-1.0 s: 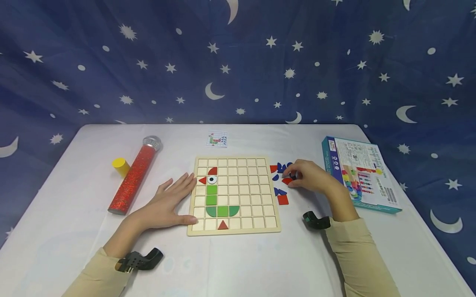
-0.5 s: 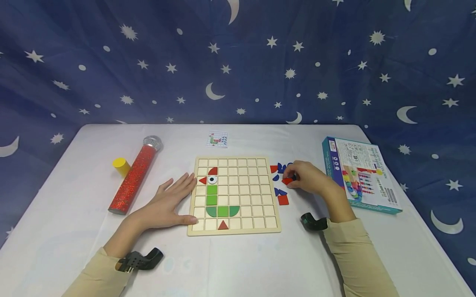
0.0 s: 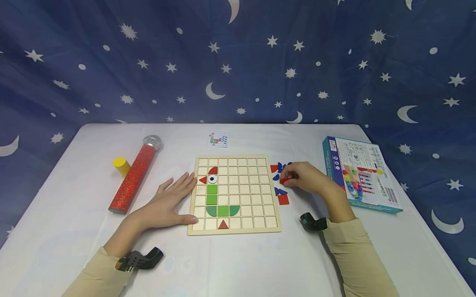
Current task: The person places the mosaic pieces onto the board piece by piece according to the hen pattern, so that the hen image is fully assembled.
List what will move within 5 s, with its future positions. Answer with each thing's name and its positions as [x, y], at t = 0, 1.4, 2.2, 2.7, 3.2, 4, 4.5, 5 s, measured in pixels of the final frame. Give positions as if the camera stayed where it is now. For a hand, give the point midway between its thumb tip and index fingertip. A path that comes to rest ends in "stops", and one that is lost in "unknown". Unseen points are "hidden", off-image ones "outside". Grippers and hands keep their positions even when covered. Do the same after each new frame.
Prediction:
red quarter-circle tile: [284, 181] [231, 198] [224, 198] stops
right hand: [281, 182] [230, 195] [221, 194] [221, 194] [221, 197] [223, 199] [252, 186] [275, 183]

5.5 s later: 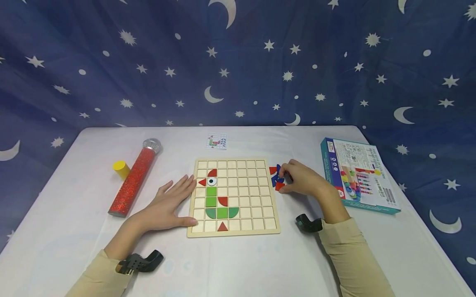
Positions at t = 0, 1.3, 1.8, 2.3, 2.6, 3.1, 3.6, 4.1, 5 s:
red square tile: [280, 186] [280, 190] [274, 184] [255, 188] [244, 192] [236, 197] [234, 200] stops
right hand: [279, 185] [280, 191] [276, 184] [257, 187] [247, 191] [240, 195] [237, 197] stops

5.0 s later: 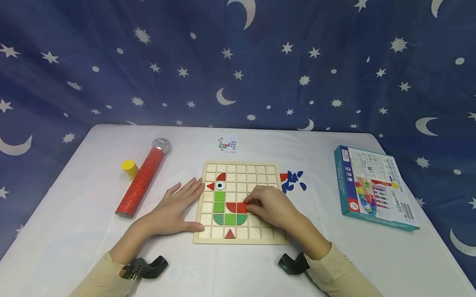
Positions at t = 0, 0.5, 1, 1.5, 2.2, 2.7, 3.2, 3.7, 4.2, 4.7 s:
red quarter-circle tile: [283, 177] [283, 177] [283, 177] [284, 177] [284, 177] [285, 177] [284, 178] [282, 177] [258, 195] [250, 206]
right hand: [244, 206] [244, 206] [282, 175] [283, 176] [284, 177] [285, 177] [284, 176] [282, 175] [260, 193] [252, 204]

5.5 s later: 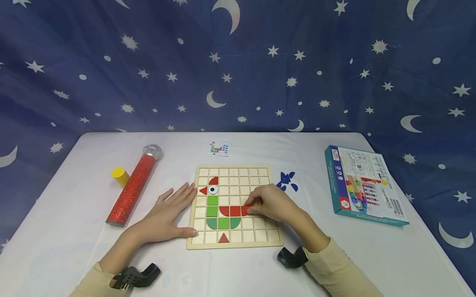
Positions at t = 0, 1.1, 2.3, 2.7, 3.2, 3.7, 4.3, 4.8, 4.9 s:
blue semicircle tile: [295, 187] [295, 187] [295, 187] [294, 187] [294, 186] [292, 187] [259, 191] [248, 198] [248, 199]
right hand: [246, 210] [244, 210] [293, 185] [293, 187] [294, 188] [291, 186] [261, 191] [249, 197] [248, 198]

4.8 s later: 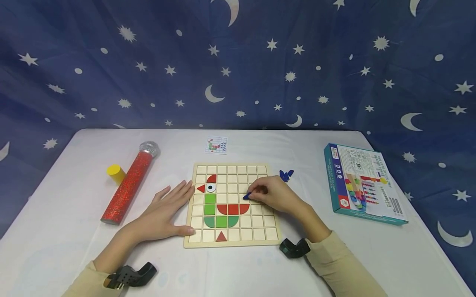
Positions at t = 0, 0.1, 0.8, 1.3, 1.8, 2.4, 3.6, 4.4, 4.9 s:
blue semicircle tile: [291, 172] [291, 172] [291, 172] [291, 172] [291, 172] [291, 172] [290, 174] [286, 172] [262, 181]
right hand: [247, 196] [247, 196] [244, 199] [243, 199] [244, 199] [284, 172] [290, 175] [287, 171] [264, 181]

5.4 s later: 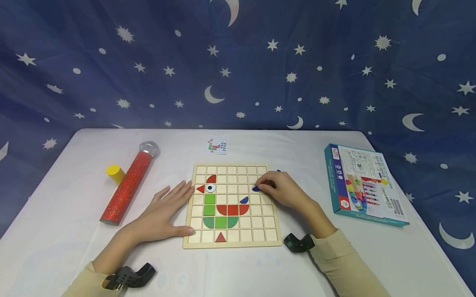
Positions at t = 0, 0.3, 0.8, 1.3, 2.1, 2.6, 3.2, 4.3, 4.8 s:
right hand: [256, 187] [255, 188] [252, 190] [253, 189] [253, 189] [272, 173] [284, 173] stops

